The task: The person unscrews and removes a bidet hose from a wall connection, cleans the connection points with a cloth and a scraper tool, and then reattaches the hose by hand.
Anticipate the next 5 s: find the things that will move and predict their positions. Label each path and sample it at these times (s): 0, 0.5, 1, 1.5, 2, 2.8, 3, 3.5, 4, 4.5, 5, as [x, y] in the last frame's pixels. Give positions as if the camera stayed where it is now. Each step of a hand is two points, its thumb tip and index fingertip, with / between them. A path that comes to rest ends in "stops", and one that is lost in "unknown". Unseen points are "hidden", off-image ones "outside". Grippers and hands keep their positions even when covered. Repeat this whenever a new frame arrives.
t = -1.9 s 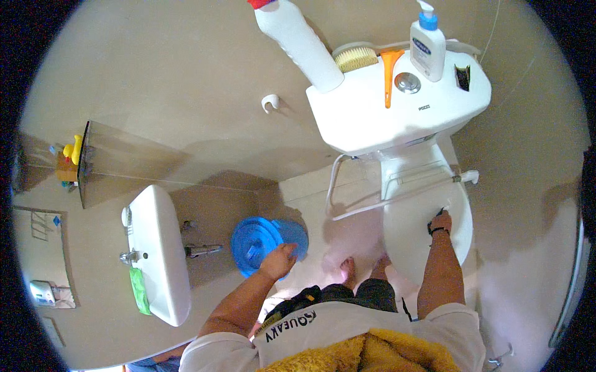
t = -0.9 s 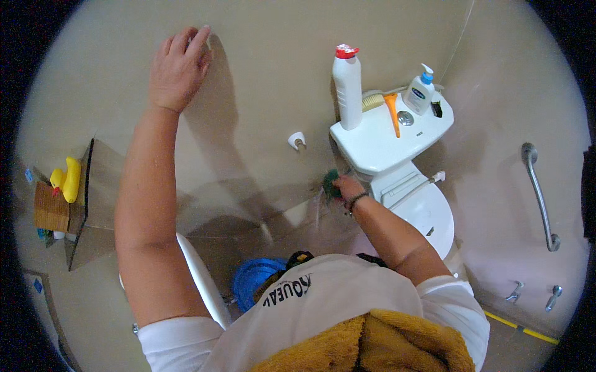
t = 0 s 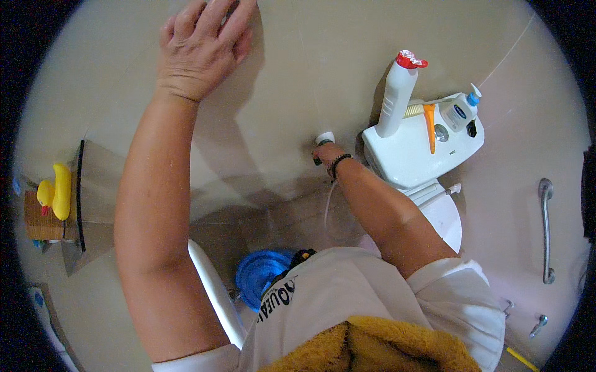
green scouring pad: [320, 152] [329, 150] [331, 147] [326, 149] [334, 143] hidden hidden hidden hidden [326, 138] [352, 158]
left hand: [239, 29]/outside [247, 21]/outside [245, 20]/outside [240, 31]/[254, 7] [253, 20]/outside [236, 44]/[243, 8] [241, 28]/outside [252, 32]/outside [253, 20]/outside [236, 28]/outside [237, 24]/outside
right hand: [313, 153]/[318, 152] [326, 164]/[328, 159] [320, 156]/[326, 153] [311, 152]/[316, 154] [320, 148]/[326, 150] [303, 141]/[310, 142] [308, 144]/[315, 142] [320, 136]/[320, 140] [321, 132]/[318, 135] [314, 145]/[316, 149] [348, 169]/[347, 166]

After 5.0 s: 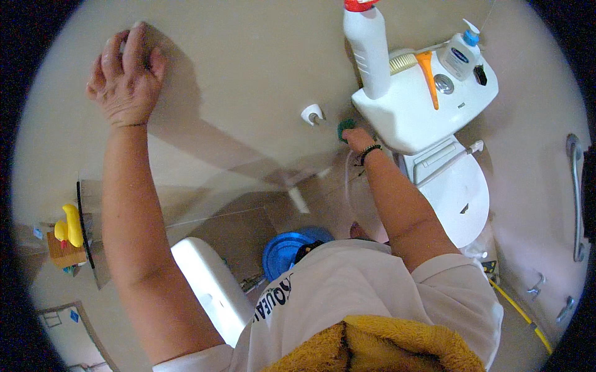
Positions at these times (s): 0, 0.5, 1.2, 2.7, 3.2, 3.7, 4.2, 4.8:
green scouring pad: [346, 128] [311, 109] [327, 117] [326, 116] [317, 138] [304, 137] [303, 130] [333, 116]
left hand: [155, 50]/[148, 28] [152, 54]/[143, 33] [157, 33]/[156, 14] [156, 54]/[152, 31] [151, 53]/[142, 31] [137, 61]/[121, 43] [139, 63]/[124, 43] [160, 46]/[151, 23]
right hand: [343, 141]/[343, 138] [305, 115]/[318, 103] [327, 116]/[334, 112] [332, 119]/[336, 114] [323, 130]/[313, 137] [309, 129]/[296, 136] [306, 128]/[298, 132] [332, 118]/[334, 122]

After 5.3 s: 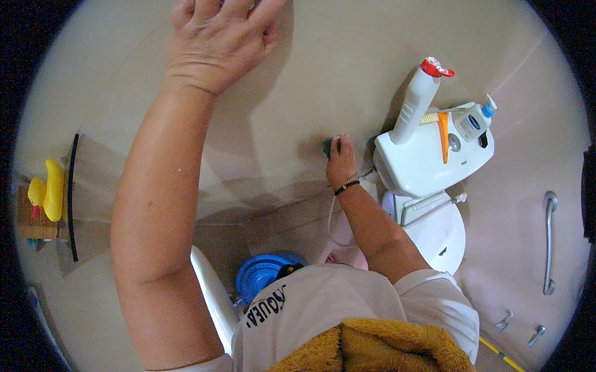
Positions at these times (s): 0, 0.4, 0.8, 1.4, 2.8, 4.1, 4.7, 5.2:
green scouring pad: [330, 147] [328, 151] [338, 148] [330, 145] [336, 152] [426, 237] [428, 245] [428, 245]
left hand: [266, 17]/outside [259, 11]/outside [237, 19]/outside [247, 21]/outside [256, 16]/outside [336, 206]/[349, 186] [415, 245]/[415, 235] [394, 258]/[396, 248]
right hand: [330, 152]/[337, 138] [332, 164]/[324, 156] [340, 150]/[343, 146] [331, 155]/[332, 143] [342, 139]/[327, 146] [425, 237]/[427, 237] [440, 254]/[445, 251] [442, 251]/[446, 252]

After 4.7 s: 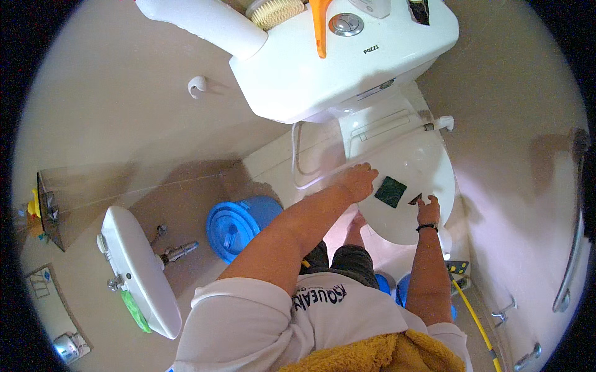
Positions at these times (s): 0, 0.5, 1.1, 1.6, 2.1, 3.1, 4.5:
orange scraper: [319, 20] [319, 20] [298, 1] [388, 172] [432, 260] [443, 253] [382, 238]
small dark triangular scrap: [414, 200] [414, 200] [414, 200] [414, 200] [414, 200] [452, 228] [375, 209]
left hand: [368, 186]/[371, 172] [335, 203]/[339, 189] [312, 38]/[291, 10] [345, 207]/[357, 187] [406, 197]/[403, 187] [447, 227]/[446, 221] [369, 214]/[362, 208]
right hand: [420, 200]/[429, 197] [424, 196]/[432, 198] [379, 168]/[385, 159] [363, 180]/[361, 174] [430, 260]/[428, 259] [447, 259]/[439, 260] [394, 248]/[375, 243]

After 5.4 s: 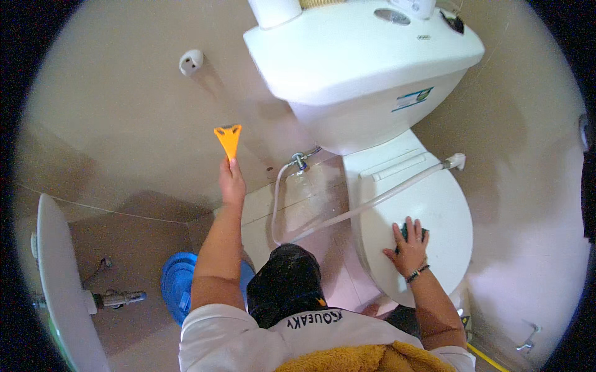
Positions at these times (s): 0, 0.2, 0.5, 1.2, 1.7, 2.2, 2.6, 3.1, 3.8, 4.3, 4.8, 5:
orange scraper: [229, 144] [217, 133] [227, 127] [214, 115] [217, 97] [224, 110] [207, 90] [219, 73] [214, 67] [219, 61] [224, 63] [228, 72]
left hand: [234, 160]/[235, 159] [224, 145]/[228, 150] [233, 139]/[235, 143] [224, 129]/[223, 131] [231, 115]/[230, 118] [231, 119]/[231, 120] [215, 100]/[223, 100] [226, 83]/[234, 86] [229, 82]/[239, 86] [230, 75]/[243, 75] [234, 74]/[246, 78] [232, 80]/[245, 84]

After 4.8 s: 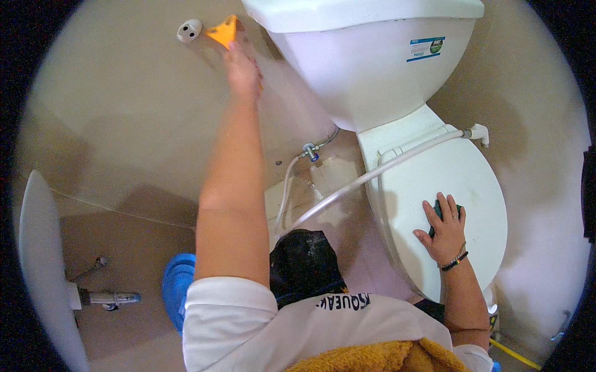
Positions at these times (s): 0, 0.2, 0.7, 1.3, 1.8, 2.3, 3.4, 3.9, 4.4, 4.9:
orange scraper: [225, 34] [230, 44] [220, 58] [187, 63] [184, 68] [188, 71] [230, 104] [221, 111] [232, 101] [203, 101]
left hand: [236, 44]/[248, 50] [233, 51]/[248, 57] [219, 73]/[231, 81] [193, 76]/[197, 84] [189, 74]/[188, 81] [194, 85]/[192, 93] [226, 118]/[212, 118] [220, 121]/[209, 121] [228, 116]/[214, 116] [202, 113]/[191, 113]

